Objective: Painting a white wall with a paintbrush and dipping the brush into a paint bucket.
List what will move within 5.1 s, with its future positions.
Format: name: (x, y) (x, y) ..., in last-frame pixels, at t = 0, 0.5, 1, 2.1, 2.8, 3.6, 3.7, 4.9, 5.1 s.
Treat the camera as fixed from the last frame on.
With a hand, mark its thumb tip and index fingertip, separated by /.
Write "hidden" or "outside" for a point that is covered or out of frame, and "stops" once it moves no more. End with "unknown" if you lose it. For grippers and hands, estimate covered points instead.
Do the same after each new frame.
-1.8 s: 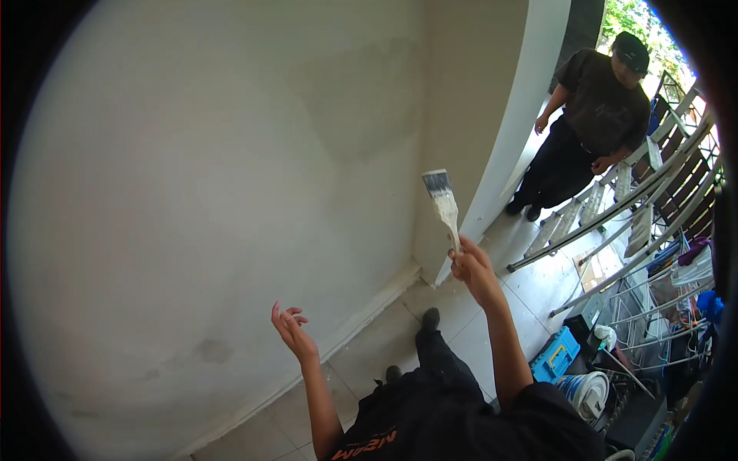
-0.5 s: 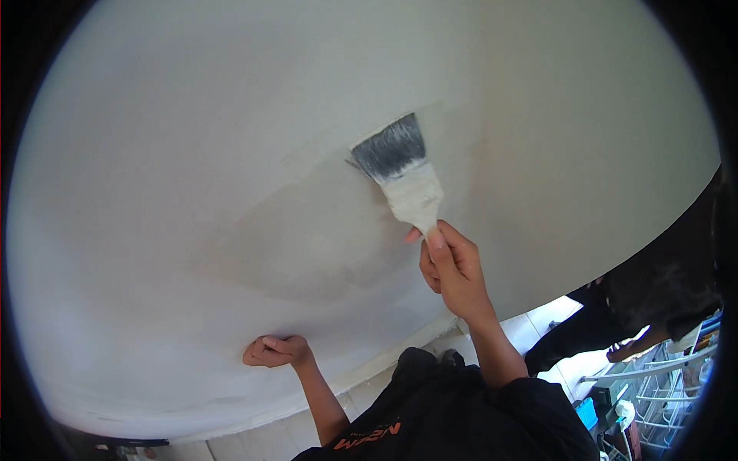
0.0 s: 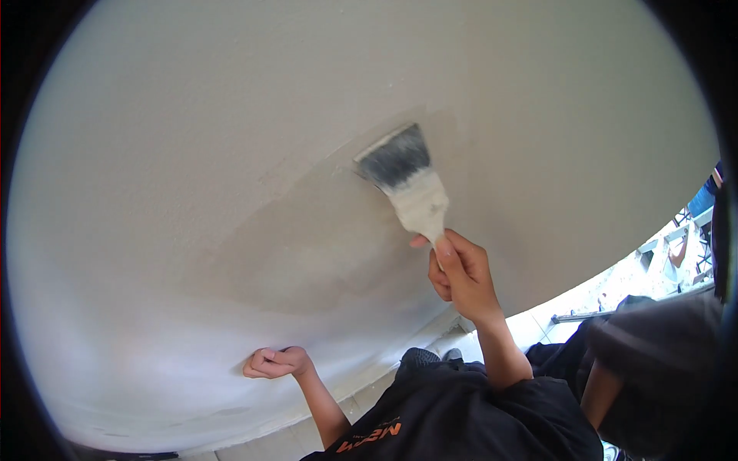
white paintbrush with dark bristles: (416, 196) (467, 236) (451, 229) (430, 206) (448, 233) (461, 236) (467, 237) (461, 261) (466, 277)
right hand: (444, 241)/(417, 247) (481, 275)/(482, 250) (469, 270)/(470, 250) (456, 253)/(446, 233) (469, 262)/(455, 263) (476, 265)/(469, 265) (484, 264)/(475, 266) (477, 284)/(467, 287) (486, 297)/(479, 292)

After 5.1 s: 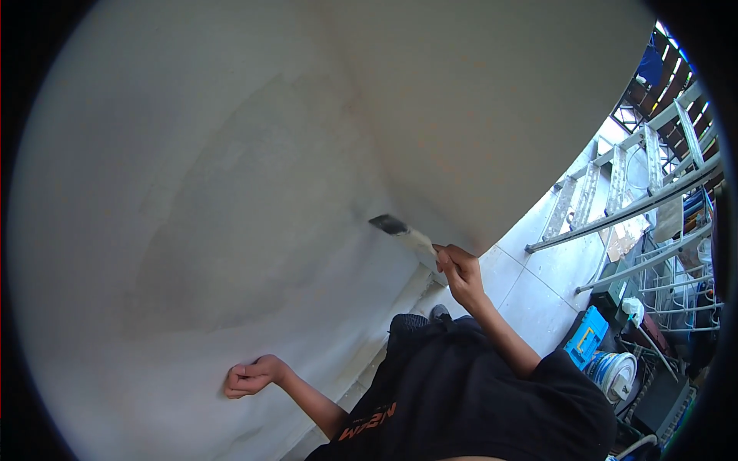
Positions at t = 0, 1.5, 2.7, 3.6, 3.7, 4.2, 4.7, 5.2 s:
white paintbrush with dark bristles: (413, 236) (414, 212) (397, 213) (401, 232) (392, 226) (392, 240) (541, 418) outside
left hand: (233, 369)/(240, 368) (235, 361)/(239, 362) (244, 359)/(241, 367) (243, 365)/(243, 366) (242, 364)/(241, 365) (251, 344)/(241, 344) (360, 286)/(356, 283) (532, 376)/(539, 365)
right hand: (440, 252)/(431, 248) (439, 238)/(425, 246) (423, 240)/(420, 222) (423, 257)/(420, 241) (413, 251)/(410, 235) (410, 266)/(413, 250) (527, 435)/(523, 426) outside

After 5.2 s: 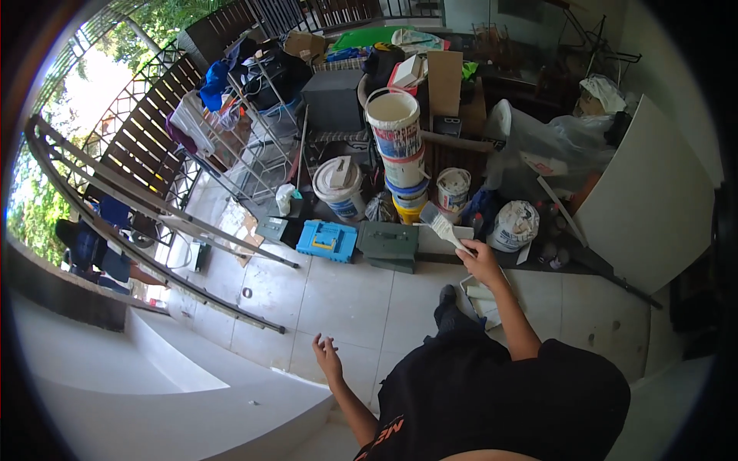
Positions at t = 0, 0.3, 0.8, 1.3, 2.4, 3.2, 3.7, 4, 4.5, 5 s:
white paintbrush with dark bristles: (443, 227) (459, 190) (447, 152) (393, 107) (390, 126) (396, 104) stops
left hand: (325, 339)/(318, 334) (344, 280)/(338, 277) (354, 240)/(351, 239) (330, 269)/(330, 274) (387, 369)/(387, 375) (375, 346)/(375, 350) (369, 338)/(368, 341) (361, 337)/(362, 339) (354, 305)/(354, 307) (398, 123)/(420, 124)
right hand: (457, 251)/(456, 242) (480, 186)/(484, 179) (476, 131)/(473, 131) (400, 100)/(401, 98) (386, 123)/(386, 120) (405, 85)/(407, 86) (409, 89)/(410, 88) (404, 93)/(405, 91) (405, 95)/(406, 92) (406, 98)/(407, 97)

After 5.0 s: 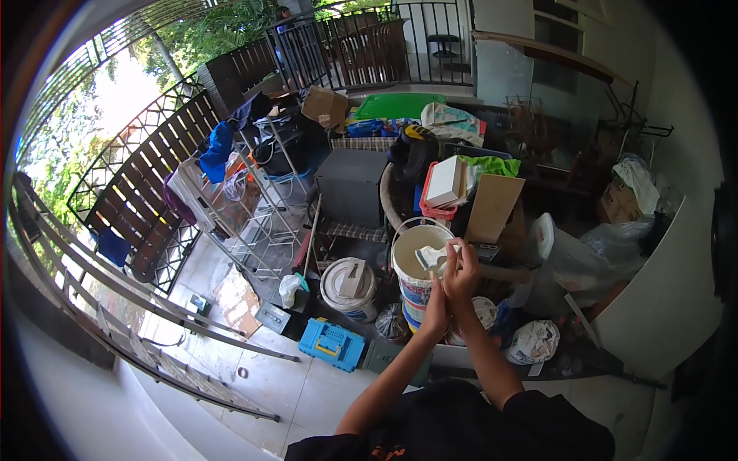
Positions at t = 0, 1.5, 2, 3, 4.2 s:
white paintbrush with dark bristles: (434, 257) (437, 247) (444, 228) outside hidden
left hand: (433, 275)/(459, 272) (324, 428)/(321, 424) outside unknown
right hand: (450, 247)/(451, 244) (479, 228)/(474, 231) (481, 233)/(477, 233) outside unknown

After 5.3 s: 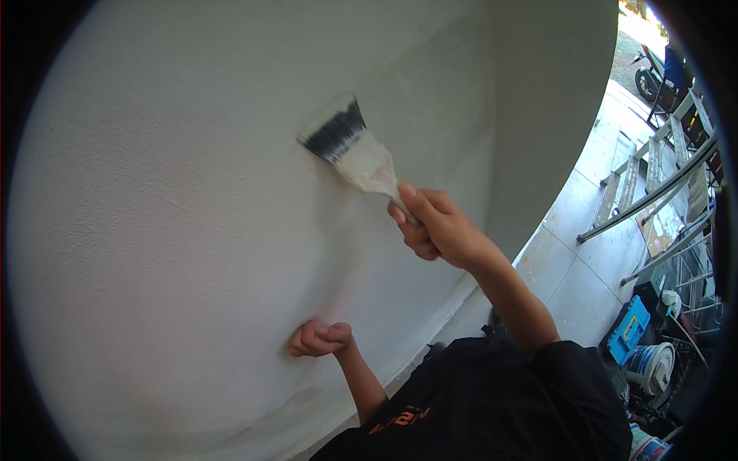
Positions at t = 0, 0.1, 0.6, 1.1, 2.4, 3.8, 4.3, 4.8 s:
white paintbrush with dark bristles: (363, 163) (384, 188) (421, 176) (424, 214) (403, 219) (427, 224) (417, 211) (418, 206)
right hand: (408, 186)/(404, 225) (420, 207)/(413, 241) (450, 217)/(449, 182) (447, 250)/(446, 223) (428, 234)/(421, 264) (458, 246)/(453, 229) (444, 229)/(445, 224) (446, 226)/(446, 222)

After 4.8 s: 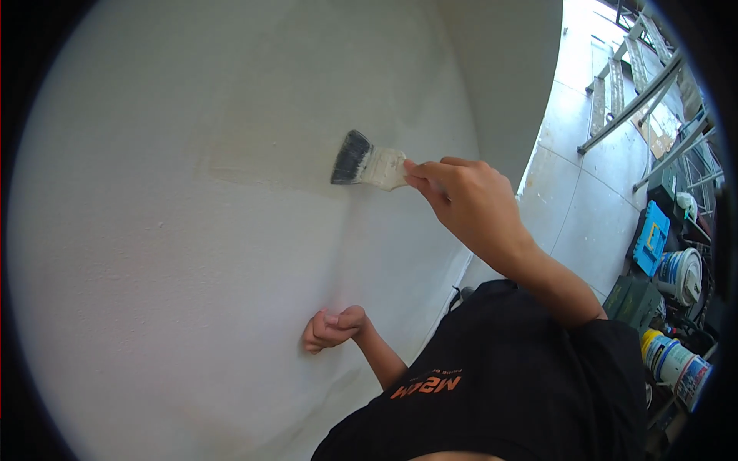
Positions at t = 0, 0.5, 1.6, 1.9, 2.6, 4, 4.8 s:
white paintbrush with dark bristles: (383, 167) (388, 176) (387, 174) (394, 176) (391, 164) (400, 191) (433, 197)
left hand: (324, 317)/(323, 310) (324, 318)/(323, 310) (314, 336)/(312, 326) (313, 325)/(310, 312) (306, 354)/(303, 342) (300, 348)/(297, 337) (298, 343)/(296, 334)
right hand: (419, 180)/(420, 174) (416, 185)/(421, 184) (410, 183)/(413, 183) (424, 196)/(418, 196) (428, 190)/(408, 173) (431, 210)/(417, 194) (463, 206)/(459, 201)

